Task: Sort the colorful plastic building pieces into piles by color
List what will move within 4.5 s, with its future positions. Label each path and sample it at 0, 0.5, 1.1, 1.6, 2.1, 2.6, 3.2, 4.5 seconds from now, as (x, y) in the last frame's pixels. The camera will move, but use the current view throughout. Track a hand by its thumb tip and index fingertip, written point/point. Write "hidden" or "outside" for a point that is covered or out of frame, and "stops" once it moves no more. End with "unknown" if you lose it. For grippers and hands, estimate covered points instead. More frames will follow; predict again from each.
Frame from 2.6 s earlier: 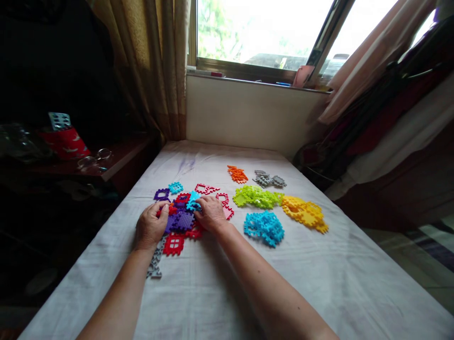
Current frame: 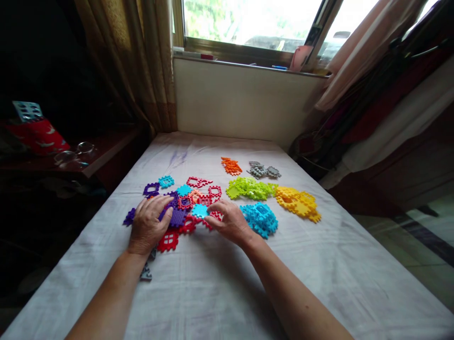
light blue solid square piece: (184, 190) (184, 190) (184, 190) (181, 189) (186, 183) (245, 195) hidden hidden
light blue window piece: (166, 181) (166, 181) (166, 181) (166, 181) (166, 181) (166, 181) (166, 181) (192, 177)
left hand: (171, 208)/(174, 199) (176, 214)/(180, 209) (178, 215)/(180, 209) (174, 212)/(176, 212) (175, 212)/(176, 212) (175, 213)/(176, 212) (175, 213)/(176, 212) (171, 210)/(173, 211)
right hand: (206, 217)/(206, 214) (275, 212)/(275, 216) (217, 198)/(215, 196) (183, 197)/(187, 189) (188, 183)/(188, 179) (247, 191)/(247, 187) (271, 198)/(267, 197) (199, 174)/(196, 172)

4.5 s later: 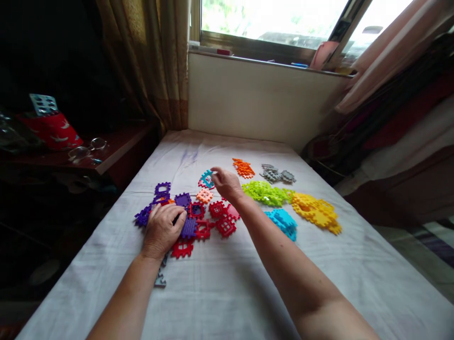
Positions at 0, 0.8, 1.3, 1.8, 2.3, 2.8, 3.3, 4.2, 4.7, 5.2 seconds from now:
light blue window piece: (207, 178) (280, 217) (280, 217) (280, 217) (280, 217) hidden hidden hidden hidden hidden
peach square piece: (204, 195) (204, 195) (204, 195) (204, 195) (201, 196) (226, 181) (232, 175) stops
red square frame piece: (228, 195) (228, 195) (228, 195) (229, 194) (230, 193) (231, 192) (237, 182) (225, 192) (216, 199) (216, 199)
pile of yellow pieces: (316, 212) (316, 212) (316, 212) (316, 212) (316, 212) (316, 212) (316, 212) (316, 212) (311, 206) (308, 196)
left hand: (185, 213)/(186, 213) (185, 213)/(184, 212) (171, 207)/(174, 205) (148, 199)/(157, 199) (151, 200)/(157, 200) (153, 201)/(159, 199) (157, 200)/(161, 200) (157, 200)/(162, 200) (160, 202)/(163, 199) (163, 203)/(163, 201)
right hand: (213, 176)/(210, 173) (291, 208)/(283, 207) (234, 215)/(230, 208) (211, 210)/(211, 201) (204, 199)/(205, 197) (225, 183)/(228, 176) (241, 174)/(240, 178) (206, 192)/(205, 187) (300, 211)/(309, 198) (298, 199)/(308, 193)

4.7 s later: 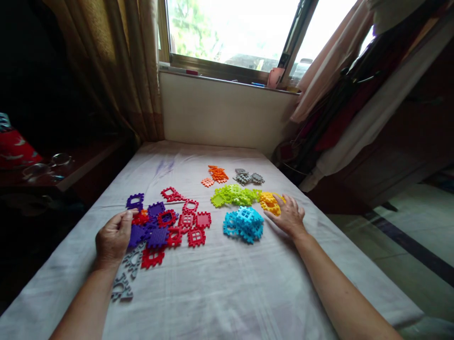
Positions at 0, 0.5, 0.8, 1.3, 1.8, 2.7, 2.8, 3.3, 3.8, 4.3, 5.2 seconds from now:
pile of yellow pieces: (275, 203) (274, 194) (273, 190) (277, 193) stops
pile of light blue pieces: (243, 224) (243, 224) (243, 224) (243, 224) (243, 224) (243, 224) (243, 224) (243, 224) (243, 224) (243, 224) (251, 217)
right hand: (267, 209)/(274, 196) (266, 198)/(274, 192) (264, 192)/(271, 187) (243, 182)/(252, 170) (234, 176)/(243, 168) (205, 188)/(209, 169) (205, 185)/(209, 170) (211, 187)/(208, 174) (225, 195)/(220, 188) (251, 206)/(249, 191) (232, 226)/(230, 217)

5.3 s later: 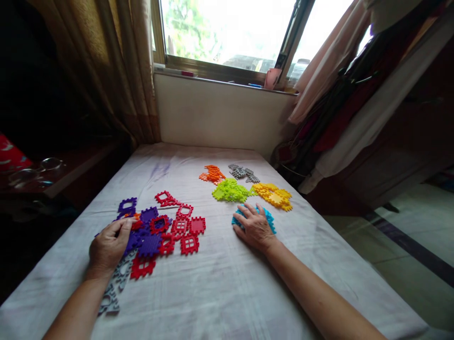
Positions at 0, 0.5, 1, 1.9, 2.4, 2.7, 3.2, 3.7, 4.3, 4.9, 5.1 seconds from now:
gray triangle piece: (109, 301) (109, 301) (117, 284) (125, 270) hidden hidden hidden (146, 250) (135, 238) (121, 231) (117, 230)
gray triangle piece: (123, 269) (123, 269) (134, 260) (143, 252) (148, 254) (152, 250) (157, 241) (161, 238) (153, 239) stops
purple solid square piece: (150, 245) (150, 245) (150, 245) (150, 245) (150, 245) (150, 245) (150, 245) (150, 245) (169, 234) (172, 232) (173, 232)
red window piece: (189, 245) (189, 245) (191, 235) (193, 234) (192, 235) hidden hidden hidden hidden (199, 236) (199, 236)
red window piece: (143, 265) (143, 265) (143, 265) (160, 253) (163, 254) (165, 253) (172, 246) stops
left hand: (128, 222)/(131, 221) (128, 207)/(135, 205) (135, 277)/(133, 243) (142, 263)/(140, 251) (144, 260)/(146, 253) (144, 259)/(151, 248) (149, 249)/(158, 243) (153, 243)/(158, 239) (137, 221)/(136, 219) (121, 224)/(121, 219) (120, 223)/(119, 217)
right hand: (234, 225)/(233, 217) (198, 261)/(198, 229) (179, 245)/(185, 224) (191, 234)/(192, 223) (193, 235)/(193, 225) (194, 235)/(193, 224) (194, 235)/(193, 226) (189, 238)/(185, 231) (163, 245)/(165, 247) (162, 238)/(161, 243) (154, 252)/(157, 236)

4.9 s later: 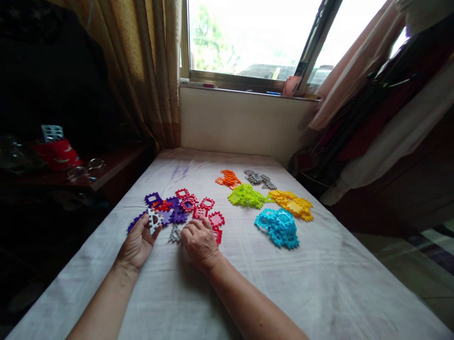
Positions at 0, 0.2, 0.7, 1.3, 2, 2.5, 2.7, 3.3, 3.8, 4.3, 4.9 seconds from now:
gray triangle piece: (154, 221) (152, 220) (157, 220) (167, 222) (180, 226) (254, 179) hidden hidden hidden hidden hidden
gray triangle piece: (175, 233) (175, 233) (202, 218) hidden hidden hidden hidden hidden hidden hidden hidden
purple solid square piece: (193, 230) (194, 229) (195, 228) (195, 228) (195, 228) (195, 228) (195, 228) (198, 229) (173, 215) hidden hidden
red window piece: (192, 242) (192, 242) (192, 242) (192, 242) (192, 242) (192, 242) (192, 242) (192, 242) (192, 242) (178, 239) (162, 236)
left hand: (150, 216)/(150, 212) (149, 215)/(149, 210) (153, 216)/(152, 211) (163, 218)/(162, 212) (179, 219)/(175, 219) (174, 216)/(172, 215) (173, 216)/(171, 215) (198, 242)/(201, 224) (162, 223)/(167, 214) (193, 237)/(196, 228) (195, 242)/(200, 229)
right hand: (183, 233)/(182, 238) (176, 246)/(178, 231) (209, 216)/(207, 219) (246, 187)/(243, 188) (186, 235)/(182, 230) (252, 176)/(252, 176) (262, 174)/(259, 174) (201, 239)/(203, 221) (214, 238)/(218, 224) (213, 247)/(220, 238) (216, 234)/(215, 221)

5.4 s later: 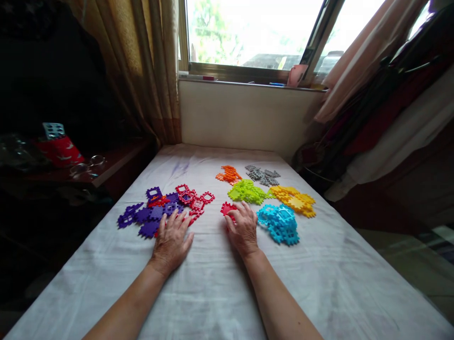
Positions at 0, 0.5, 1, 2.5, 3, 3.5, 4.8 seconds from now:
red square frame piece: (207, 197) (207, 197) (207, 197) (207, 197) (207, 197) (207, 197) (216, 204)
red openwork piece: (197, 205) (197, 205) (197, 205) (206, 202) (228, 208) (227, 201) (227, 201)
left hand: (190, 232)/(193, 218) (191, 228)/(194, 221) (196, 225)/(197, 218) (202, 212)/(202, 212) (221, 218)/(221, 217) (209, 203)/(210, 202) (185, 202)/(184, 200)
right hand: (227, 215)/(226, 216) (236, 211)/(232, 209) (253, 188)/(249, 195) (253, 193)/(250, 193) stops

